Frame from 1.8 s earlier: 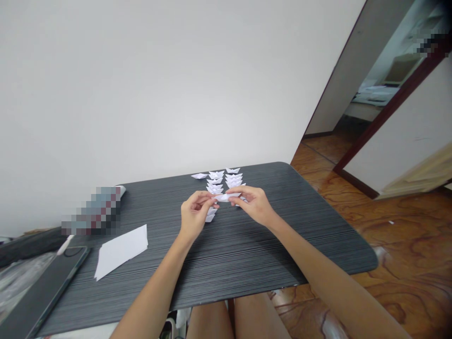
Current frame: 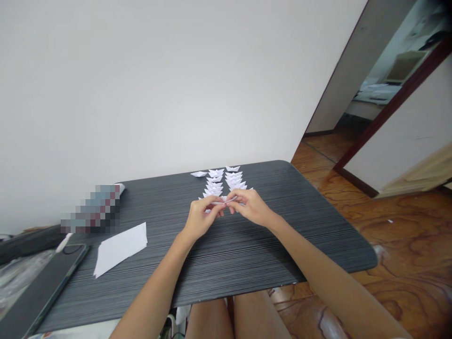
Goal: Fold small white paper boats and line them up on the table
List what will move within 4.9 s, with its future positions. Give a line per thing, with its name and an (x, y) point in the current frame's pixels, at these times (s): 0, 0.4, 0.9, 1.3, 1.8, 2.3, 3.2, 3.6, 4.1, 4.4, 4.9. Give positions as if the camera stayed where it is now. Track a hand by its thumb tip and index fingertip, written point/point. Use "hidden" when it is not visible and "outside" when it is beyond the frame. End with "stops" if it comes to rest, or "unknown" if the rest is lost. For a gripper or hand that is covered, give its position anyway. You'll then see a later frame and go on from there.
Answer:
left hand: (225, 206)/(225, 207) (225, 206)/(223, 210) (225, 205)/(228, 205) (226, 206)/(229, 210) (224, 204)/(225, 214) (219, 203)/(224, 200) (224, 205)/(224, 204) (220, 202)/(224, 198) (219, 203)/(222, 201) (215, 198)/(218, 194) (215, 198)/(219, 198)
right hand: (228, 204)/(227, 205) (227, 206)/(231, 207) (228, 203)/(226, 202) (227, 203)/(228, 205) (225, 205)/(226, 207) (228, 200)/(226, 199) (228, 200)/(224, 203) (229, 199)/(224, 199) (230, 198)/(225, 199) (232, 195)/(230, 194) (233, 198)/(229, 198)

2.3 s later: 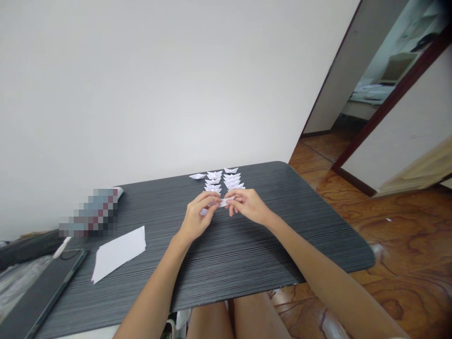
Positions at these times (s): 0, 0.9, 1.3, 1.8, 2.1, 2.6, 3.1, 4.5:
small white paper boat: (223, 202) (220, 204) (222, 201) (222, 202) (220, 197) (220, 199) (221, 200) (217, 215)
left hand: (218, 205)/(223, 202) (222, 207)/(223, 206) (219, 204)/(222, 200) (217, 205)/(220, 203) (213, 200)/(216, 196) (213, 200)/(217, 200) (213, 202)/(216, 202) (217, 215)/(223, 213)
right hand: (226, 202)/(224, 201) (227, 202)/(222, 205) (227, 201)/(222, 201) (229, 200)/(223, 201) (230, 197)/(228, 195) (231, 200)/(227, 200) (232, 201)/(229, 204) (224, 208)/(221, 211)

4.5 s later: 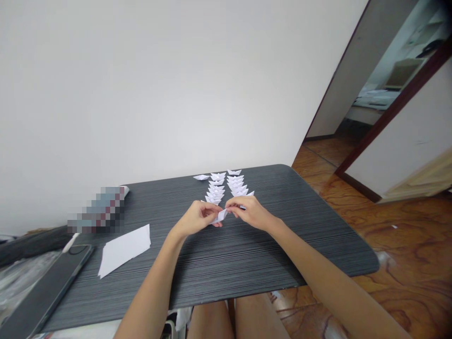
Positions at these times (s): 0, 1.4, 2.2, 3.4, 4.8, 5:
small white paper boat: (222, 215) (224, 202) (218, 199) (199, 182) stops
left hand: (222, 215)/(228, 214) (218, 205)/(220, 211) (209, 198)/(213, 196) (168, 184)/(172, 180) (122, 262)/(127, 253) (122, 262)/(127, 253)
right hand: (229, 208)/(226, 211) (234, 202)/(231, 204) (227, 196)/(227, 195) (239, 188)/(236, 186) (201, 183)/(198, 181) (199, 184)/(199, 184)

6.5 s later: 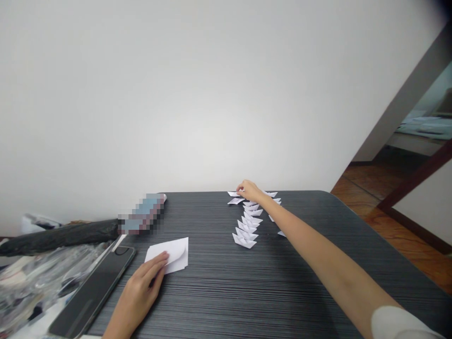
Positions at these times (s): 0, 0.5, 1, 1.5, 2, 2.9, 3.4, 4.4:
small white paper sheet: (168, 253) (169, 252) (168, 252) (169, 253) (169, 252) (169, 252) (161, 250) (281, 223)
left hand: (166, 272)/(169, 261) (166, 271)/(170, 261) (166, 272)/(170, 261) (167, 271)/(170, 260) (166, 272)/(170, 260) (167, 271)/(170, 260) (158, 260)/(159, 250) (262, 217)/(267, 216)
right hand: (239, 192)/(238, 192) (237, 193)/(236, 195) (239, 193)/(237, 195) (240, 195)/(238, 196) (241, 197)/(241, 198) (240, 196)/(241, 197) (263, 192)/(262, 194) (284, 214)/(279, 216)

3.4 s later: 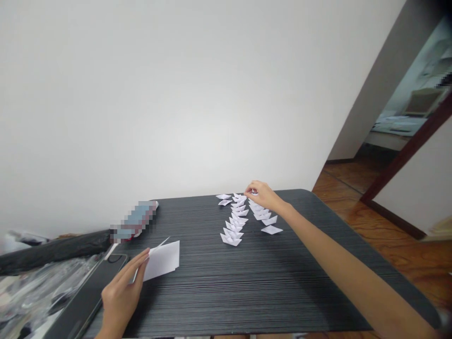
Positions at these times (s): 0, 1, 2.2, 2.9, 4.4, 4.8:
small white paper sheet: (152, 253) (254, 221) (252, 232) stops
left hand: (150, 264)/(150, 254) (242, 217)/(247, 216) (250, 224)/(249, 218) (248, 223)/(247, 221) (247, 222)/(244, 223) (245, 220)/(242, 222)
right hand: (246, 194)/(245, 196) (261, 212)/(258, 215) (255, 222)/(256, 222) (256, 221)/(257, 221) (255, 222)/(256, 226) (253, 228)/(249, 230)

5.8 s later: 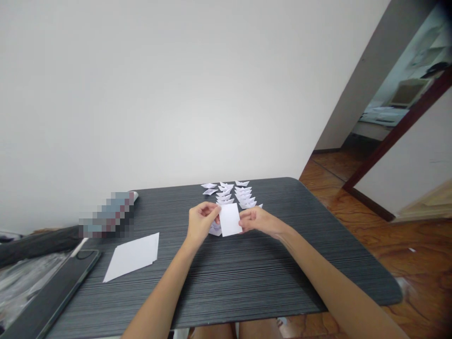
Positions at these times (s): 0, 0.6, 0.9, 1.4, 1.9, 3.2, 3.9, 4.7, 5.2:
small white paper sheet: (230, 219) (235, 217) (237, 219) (238, 217) (238, 223) (239, 223) (237, 221) (238, 221) (235, 218)
left hand: (222, 208)/(220, 210) (229, 213)/(228, 210) (227, 216)/(229, 217) (239, 219)/(239, 216) (237, 218)/(238, 209) (234, 220)/(237, 213) (232, 217)/(233, 210) (233, 216)/(233, 212) (230, 212)/(227, 208)
right hand: (238, 226)/(232, 226) (242, 212)/(233, 209) (247, 215)/(242, 217) (245, 213)/(242, 208) (242, 217)/(241, 218) (240, 219)/(241, 219) (239, 214)/(239, 214) (241, 212)/(244, 213) (236, 215)/(237, 218)

